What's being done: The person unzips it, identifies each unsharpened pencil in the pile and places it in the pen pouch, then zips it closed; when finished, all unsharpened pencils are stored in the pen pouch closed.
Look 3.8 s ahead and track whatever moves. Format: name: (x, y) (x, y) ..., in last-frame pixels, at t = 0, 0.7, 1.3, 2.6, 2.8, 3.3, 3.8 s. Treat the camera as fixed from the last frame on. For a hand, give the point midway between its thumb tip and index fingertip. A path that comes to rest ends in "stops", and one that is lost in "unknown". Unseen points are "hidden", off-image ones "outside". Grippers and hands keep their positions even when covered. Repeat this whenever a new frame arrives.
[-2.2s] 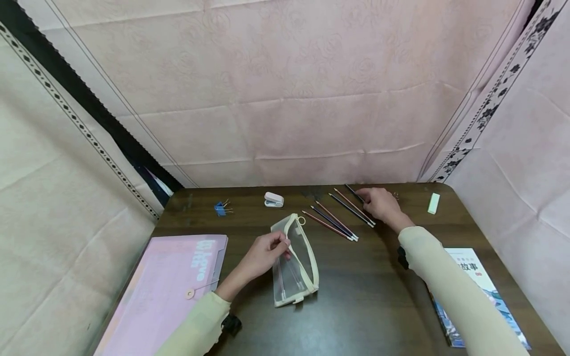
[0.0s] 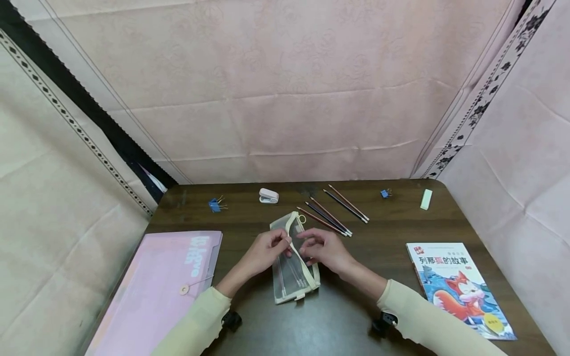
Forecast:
left hand: (288, 244) (287, 244) (289, 244) (289, 215) (289, 216) (285, 215) (270, 225)
right hand: (297, 244) (315, 231) (307, 220) (296, 217) (297, 218) (301, 227) (323, 245)

